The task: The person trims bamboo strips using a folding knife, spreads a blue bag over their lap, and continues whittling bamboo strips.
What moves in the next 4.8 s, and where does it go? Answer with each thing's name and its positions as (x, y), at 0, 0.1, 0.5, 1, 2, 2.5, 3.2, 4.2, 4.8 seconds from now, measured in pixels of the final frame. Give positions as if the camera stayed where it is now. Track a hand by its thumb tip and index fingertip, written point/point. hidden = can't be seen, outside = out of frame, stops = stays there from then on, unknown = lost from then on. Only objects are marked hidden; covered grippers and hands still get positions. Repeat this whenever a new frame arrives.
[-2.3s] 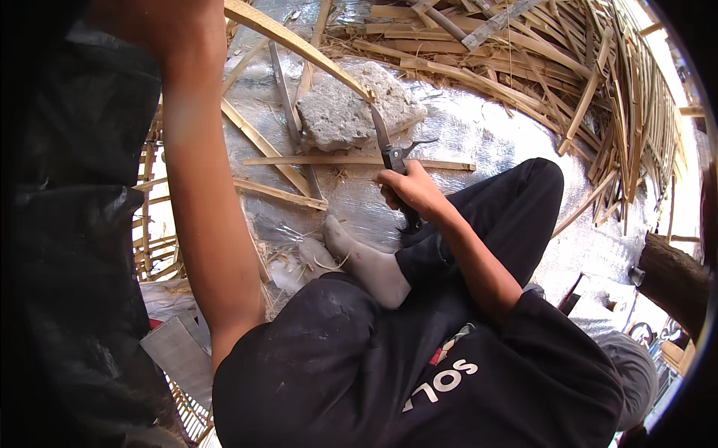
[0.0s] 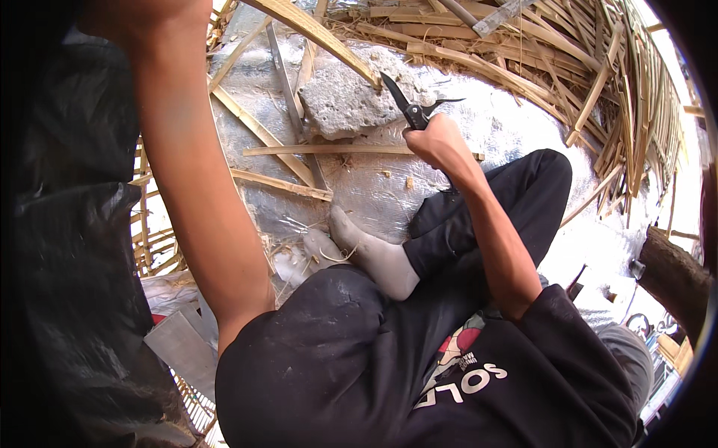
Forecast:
black folding knife with hammer head: (420, 123) (420, 125) (422, 143) (388, 151) (438, 97) (437, 107) (521, 25) (476, 109) (466, 113)
curved bamboo strip with notched end: hidden hidden (239, 90) (232, 108) (234, 100) (220, 108) (204, 102) (192, 114) (244, 165)
right hand: (413, 131)/(429, 143) (408, 135)/(428, 152) (436, 128)/(405, 138) (380, 159)/(389, 158) (411, 110)/(443, 103) (431, 146)/(438, 135) outside (498, 123)/(495, 134) (477, 123)/(512, 114)

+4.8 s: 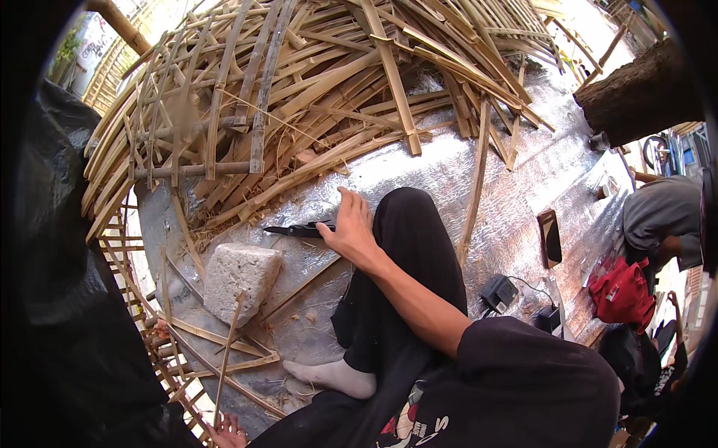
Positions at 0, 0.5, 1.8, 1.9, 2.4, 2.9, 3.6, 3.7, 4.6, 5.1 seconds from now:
black folding knife with hammer head: (307, 231) (310, 230) (269, 267) (268, 267) (270, 273) (288, 246) (291, 245) (291, 246) (297, 253) (287, 242)
curved bamboo strip with notched end: (224, 361) (267, 361) stops
thin bamboo stick: hidden hidden hidden hidden hidden hidden (355, 112) (354, 110) (311, 131) (311, 131)
left hand: (207, 418)/(219, 412) (178, 386)/(190, 383) (299, 318)/(288, 300) (297, 314)/(288, 301) (301, 318)/(290, 307) (315, 258)/(293, 243) (328, 153)/(321, 153) (324, 147)/(321, 143) (380, 124)/(376, 109) (374, 67)/(364, 59)
right hand: (323, 227)/(342, 191) (331, 230)/(333, 216) (267, 288)/(259, 282) (267, 287)/(259, 283) (266, 296)/(262, 292) (282, 270)/(283, 264) (282, 262)/(291, 254) (281, 262)/(292, 254) (283, 261)/(298, 258) (279, 255)/(292, 255)

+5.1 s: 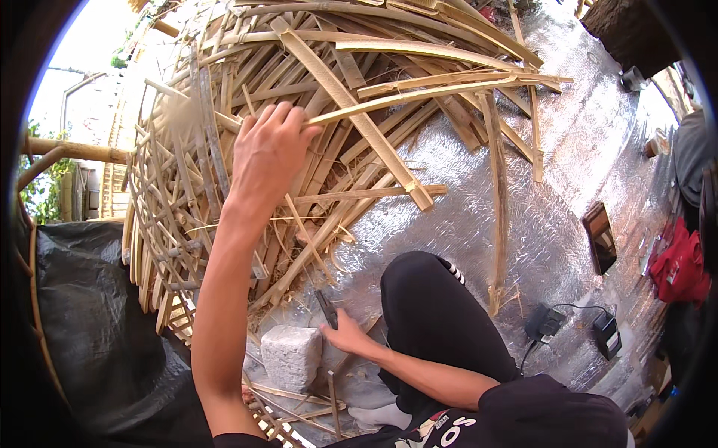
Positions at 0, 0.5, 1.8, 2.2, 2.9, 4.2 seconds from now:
black folding knife with hammer head: (325, 307) (327, 318) (307, 384) (309, 380) (305, 355) (312, 397)
long pale bamboo strip: (421, 94) (184, 365) (271, 378) (272, 378) (281, 374) (290, 372)
left hand: (319, 131)/(303, 124) (156, 403)/(154, 405) (302, 433)/(296, 433) (304, 433)/(297, 432) (320, 429)/(308, 423) (320, 431)/(323, 420)
right hand: (321, 324)/(334, 315) (325, 326)/(333, 331) (320, 383)/(309, 368) (323, 386)/(313, 370) (319, 365)/(314, 346) (331, 397)/(314, 384)

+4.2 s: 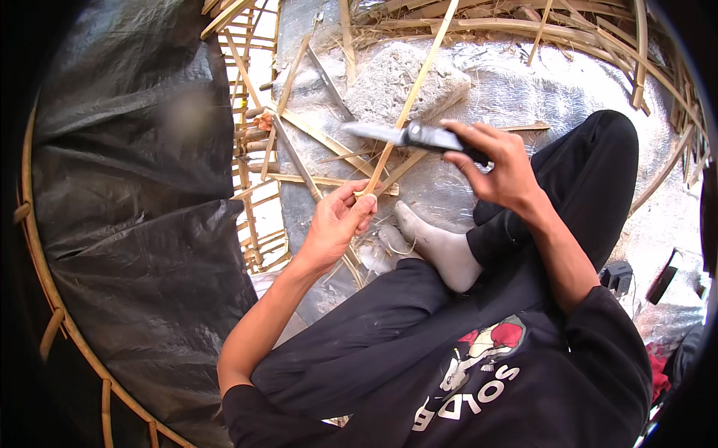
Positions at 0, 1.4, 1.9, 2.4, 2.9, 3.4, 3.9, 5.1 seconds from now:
black folding knife with hammer head: (426, 138) (436, 131) (490, 63) (499, 71) (382, 172) (448, 43) (446, 67) (413, 116)
long pale bamboo strip: (415, 92) (409, 86) (394, 103) (406, 130) (356, 96) (361, 120) (363, 129) (373, 127)
left hand: (374, 199)/(381, 188) (364, 203)/(346, 170) (340, 222)/(332, 197) (310, 221)/(308, 203) (301, 220)/(292, 199) (297, 234)/(287, 214) (292, 234)/(285, 214) (311, 233)/(303, 212)
right hand: (454, 155)/(451, 123) (457, 146)/(458, 115) (498, 80)/(508, 66) (506, 93)/(513, 84) (406, 189)/(398, 154) (461, 59)/(469, 48) (461, 79)/(468, 66) (430, 131)/(434, 110)

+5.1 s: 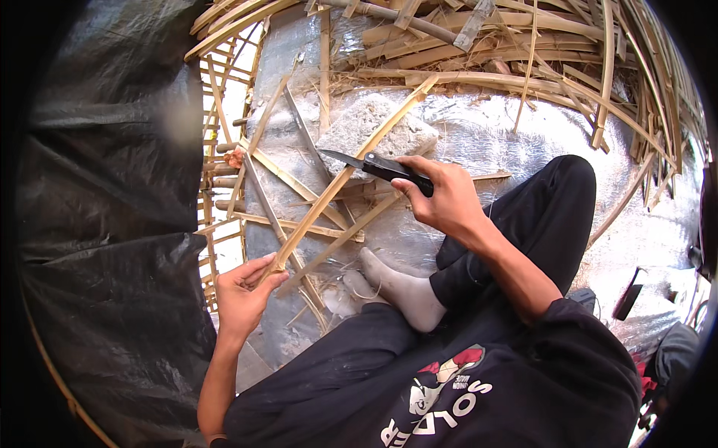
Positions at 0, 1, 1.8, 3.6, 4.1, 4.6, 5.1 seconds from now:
black folding knife with hammer head: (384, 168) (439, 122) (466, 135) stops
long pale bamboo strip: (344, 176) (342, 168) (325, 172) (309, 162) (348, 222) (352, 229) (367, 222)
bundle of bamboo strips: hidden hidden hidden hidden (225, 200) (276, 379) (317, 416)
left hand: (282, 277)/(274, 256) (259, 269)/(255, 249) (236, 255)/(233, 239) (232, 224)/(231, 207) (340, 281)/(328, 264) (356, 284)/(347, 266) (368, 280)/(360, 262)
right hand: (399, 182)/(404, 163) (452, 130)/(456, 122) (601, 101)/(605, 100) unknown

